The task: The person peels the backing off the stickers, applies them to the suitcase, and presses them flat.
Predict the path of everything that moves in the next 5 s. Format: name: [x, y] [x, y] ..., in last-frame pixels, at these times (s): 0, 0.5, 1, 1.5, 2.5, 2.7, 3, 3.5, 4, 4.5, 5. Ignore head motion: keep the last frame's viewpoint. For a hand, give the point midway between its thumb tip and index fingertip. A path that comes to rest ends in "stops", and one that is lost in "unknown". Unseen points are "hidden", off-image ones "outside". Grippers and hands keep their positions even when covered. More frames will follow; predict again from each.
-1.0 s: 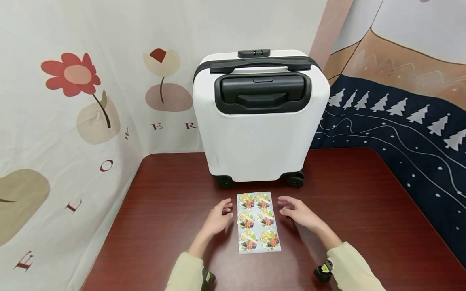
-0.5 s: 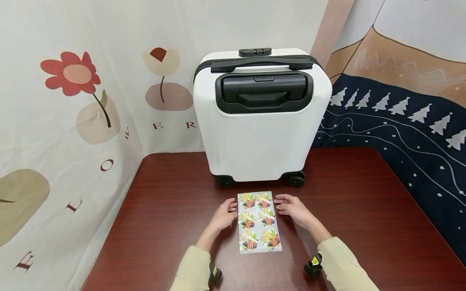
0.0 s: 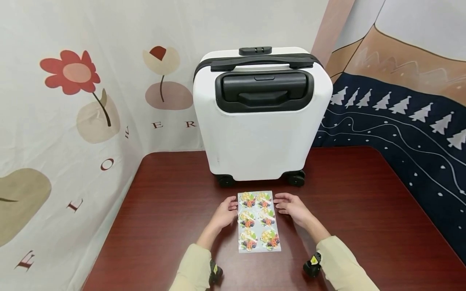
round fruit sticker: [248, 200] [249, 201] [249, 198] [249, 195] [251, 199] [251, 199] [251, 199] [252, 200] [252, 202] [253, 202] [258, 202]
right hand: [270, 201] [270, 202] [271, 201] [274, 198] [277, 196] [275, 193] [265, 191] [254, 195] [254, 198] [254, 200] [258, 200]

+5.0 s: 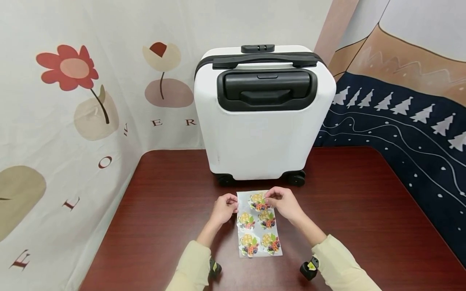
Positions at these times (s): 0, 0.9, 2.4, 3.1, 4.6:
round fruit sticker: [258, 202] [259, 202] [256, 199] [248, 165] [232, 133]
left hand: [232, 204] [239, 201] [240, 199] [231, 165] [219, 132]
right hand: [259, 200] [259, 200] [256, 199] [249, 167] [232, 132]

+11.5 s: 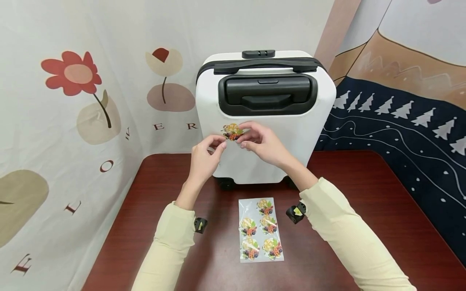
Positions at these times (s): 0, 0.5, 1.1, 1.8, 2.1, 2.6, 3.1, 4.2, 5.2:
left hand: [219, 141] [219, 142] [219, 149] [219, 177] [223, 190] [226, 205] [229, 209] [232, 209] [232, 205]
right hand: [233, 137] [236, 140] [238, 149] [256, 181] [262, 190] [269, 201] [270, 206] stops

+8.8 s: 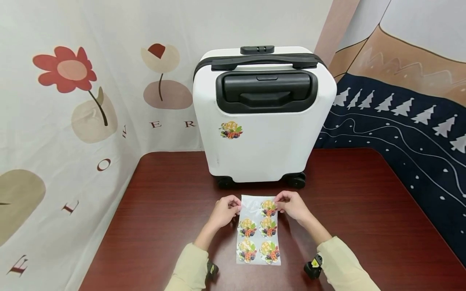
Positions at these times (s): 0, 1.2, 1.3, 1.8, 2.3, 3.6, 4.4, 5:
round fruit sticker: [269, 208] [268, 208] [269, 208] [269, 208] [267, 205] [256, 202] [256, 197] [254, 181]
left hand: [235, 208] [230, 207] [230, 208] [227, 206] [236, 203] [241, 202] [241, 197] [239, 181]
right hand: [268, 204] [269, 205] [269, 205] [270, 206] [268, 203] [259, 200] [258, 198] [256, 181]

